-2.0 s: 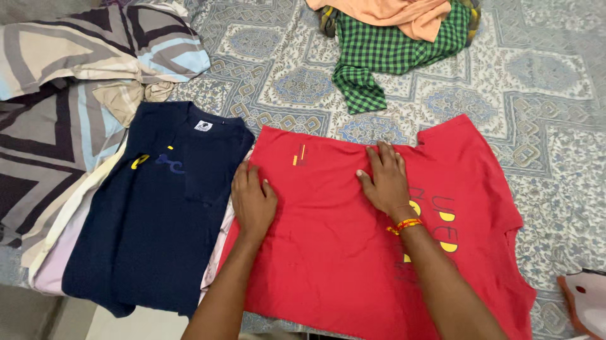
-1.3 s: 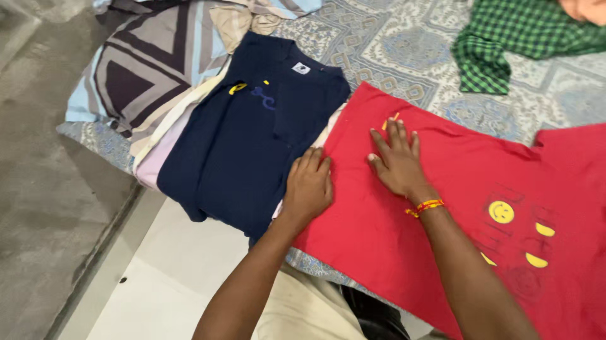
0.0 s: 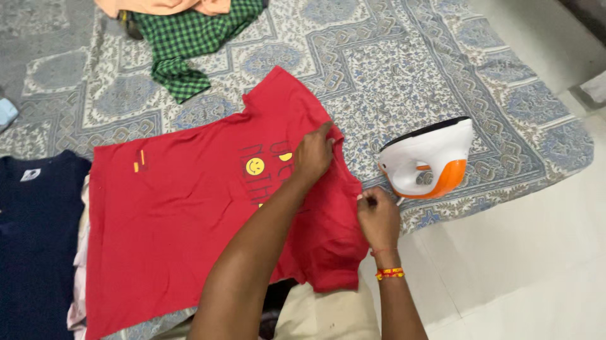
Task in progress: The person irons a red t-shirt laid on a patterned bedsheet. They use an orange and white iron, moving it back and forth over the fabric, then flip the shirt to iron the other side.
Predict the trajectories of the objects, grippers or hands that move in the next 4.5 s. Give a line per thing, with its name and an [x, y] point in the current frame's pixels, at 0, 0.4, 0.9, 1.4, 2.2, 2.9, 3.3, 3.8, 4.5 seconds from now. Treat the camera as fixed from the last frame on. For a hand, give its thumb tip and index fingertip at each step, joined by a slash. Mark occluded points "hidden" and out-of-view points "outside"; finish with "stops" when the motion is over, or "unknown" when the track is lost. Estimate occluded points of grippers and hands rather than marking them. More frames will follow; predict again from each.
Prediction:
orange and white iron: [429, 161] [429, 161] [429, 161] [429, 161] [429, 161] [429, 161] [429, 161] [429, 161] [349, 164]
red printed t-shirt: [227, 203] [227, 199] [226, 204] [237, 177] stops
left hand: [331, 140]/[329, 127] [343, 132]/[340, 130] [336, 156]/[342, 132] [297, 187]/[294, 163] [296, 199]/[288, 171] [316, 189]/[304, 158] [339, 191]/[330, 156] [352, 196]/[351, 164] [290, 167]/[281, 149]
right hand: [359, 196]/[364, 196] [364, 205]/[368, 208] [361, 206]/[366, 197] [314, 187]/[317, 162] [323, 178]/[328, 153] [326, 174]/[340, 146] [347, 183]/[365, 160] [378, 184]/[415, 179] [341, 192]/[367, 169]

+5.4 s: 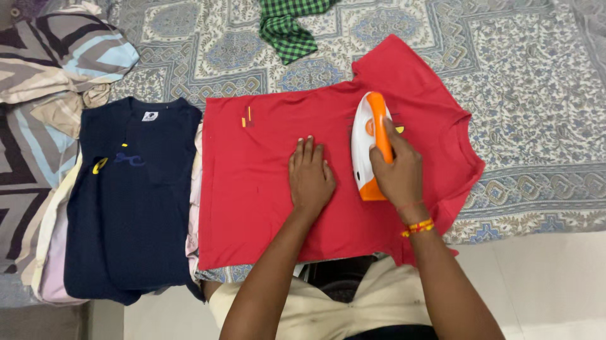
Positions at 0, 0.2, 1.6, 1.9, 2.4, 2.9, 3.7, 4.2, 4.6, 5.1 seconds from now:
orange and white iron: [372, 144] [375, 170] [329, 172] [317, 169] [321, 179] [324, 157] [384, 209] [406, 155] [378, 156] [331, 198]
left hand: [325, 164]/[318, 145] [322, 165]/[316, 145] [308, 175]/[302, 150] [334, 191]/[314, 154] [323, 182]/[317, 154] [281, 174]/[277, 157] [346, 189]/[348, 162] [347, 193]/[351, 168] [333, 190]/[336, 163] [283, 178]/[267, 154]
right hand: [376, 148]/[388, 116] [377, 177]/[390, 145] [351, 196]/[354, 181] [345, 244]/[351, 257] [355, 192]/[360, 179] [324, 156]/[329, 117] [399, 215]/[401, 174] [403, 154]/[422, 115] [382, 140]/[396, 110] [335, 175]/[337, 150]

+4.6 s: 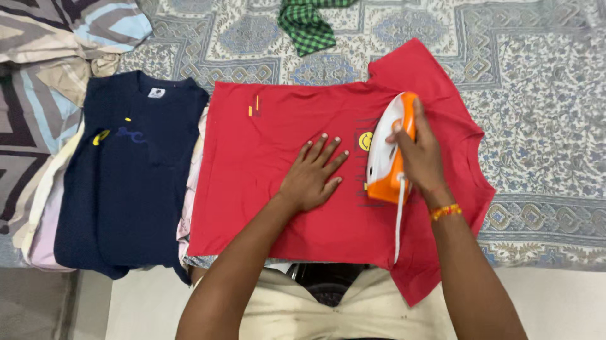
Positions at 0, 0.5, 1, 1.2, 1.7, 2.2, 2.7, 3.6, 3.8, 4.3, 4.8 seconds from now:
orange and white iron: [393, 146] [342, 187] [317, 202] [304, 147] [285, 172] [283, 189] [271, 182] [254, 152] [245, 154] [254, 184] [295, 211]
left hand: [340, 179]/[345, 151] [290, 161]/[275, 134] [281, 156]/[266, 132] [276, 161]/[258, 136] [255, 170]/[241, 149] [250, 172]/[238, 152] [233, 178]/[226, 153] [230, 168]/[222, 152] [209, 167]/[210, 149] [215, 163]/[223, 148] [229, 175]/[232, 164]
right hand: [398, 131]/[416, 101] [343, 163]/[349, 138] [315, 175]/[315, 148] [303, 119]/[305, 96] [281, 144]/[281, 120] [277, 162]/[276, 137] [261, 151]/[257, 127] [249, 125]/[246, 104] [242, 124]/[235, 102] [242, 159]/[237, 132] [291, 182]/[284, 159]

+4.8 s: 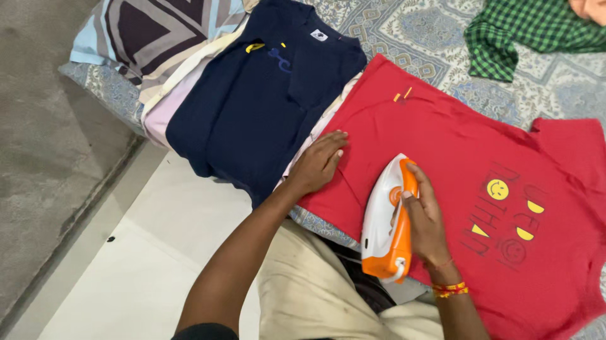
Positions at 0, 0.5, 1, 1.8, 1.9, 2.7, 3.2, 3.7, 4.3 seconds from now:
orange and white iron: [390, 217] [349, 214] [365, 179] [386, 136] [388, 134] [425, 164] [433, 214] [453, 240] [481, 258]
left hand: [339, 150]/[345, 142] [317, 133]/[336, 128] [346, 145]/[350, 133] [355, 153]/[357, 140] [355, 156]/[359, 143] [366, 194]/[385, 177] [403, 191]/[411, 171] [408, 203]/[422, 177] [435, 216]/[442, 192]
right hand: [403, 190]/[408, 166] [347, 190]/[347, 166] [375, 156]/[377, 134] [357, 160]/[402, 124] [360, 156]/[397, 123] [418, 182]/[442, 154] [428, 235]/[455, 208] [446, 261]/[476, 236] [473, 278]/[509, 255]

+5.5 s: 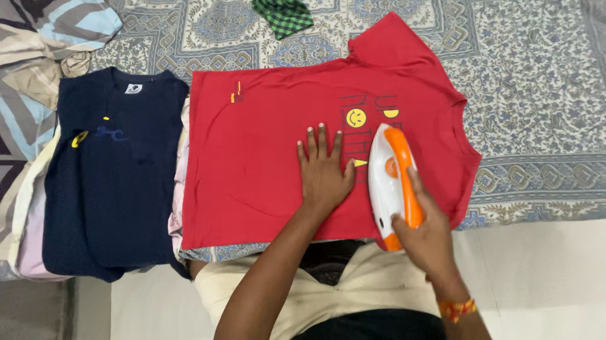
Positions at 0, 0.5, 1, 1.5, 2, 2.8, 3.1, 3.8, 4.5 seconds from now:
orange and white iron: [395, 184] [372, 144] [334, 156] [272, 198] [293, 203] [300, 210] [295, 212] [307, 215] [273, 146]
left hand: [352, 163]/[338, 132] [320, 183]/[306, 153] [269, 191]/[252, 168] [251, 192]/[242, 170] [232, 191]/[217, 168] [202, 192]/[203, 168] [218, 182]/[222, 164] [238, 186]/[236, 170] [270, 178]/[254, 153]
right hand: [398, 213]/[416, 161] [373, 162]/[388, 116] [341, 172]/[343, 130] [277, 209]/[279, 167] [300, 211]/[298, 172] [320, 209]/[290, 186] [325, 208]/[291, 195] [327, 216]/[308, 197] [276, 149]/[262, 108]

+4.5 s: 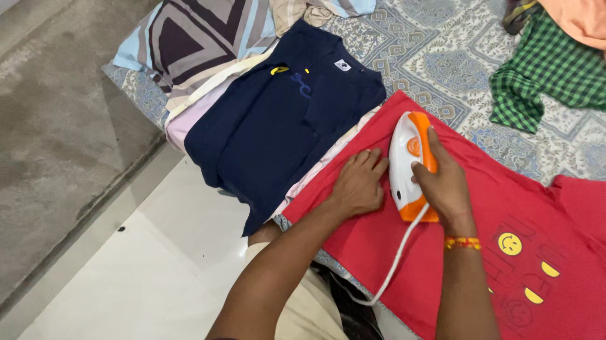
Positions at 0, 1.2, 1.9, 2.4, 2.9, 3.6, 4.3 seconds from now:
orange and white iron: [413, 165] [412, 166] [419, 171] [433, 193] [461, 204] [470, 245] [478, 260]
left hand: [379, 185]/[384, 157] [376, 163]/[377, 144] [381, 168]/[382, 159] [389, 180]/[384, 162] [407, 191]/[412, 162] [432, 216]/[451, 192] [431, 219]/[445, 194]
right hand: [415, 169]/[433, 129] [419, 168]/[431, 131] [420, 168]/[428, 129] [433, 184]/[447, 147] [466, 197]/[494, 161] [478, 242]/[510, 207] [484, 262]/[517, 226]

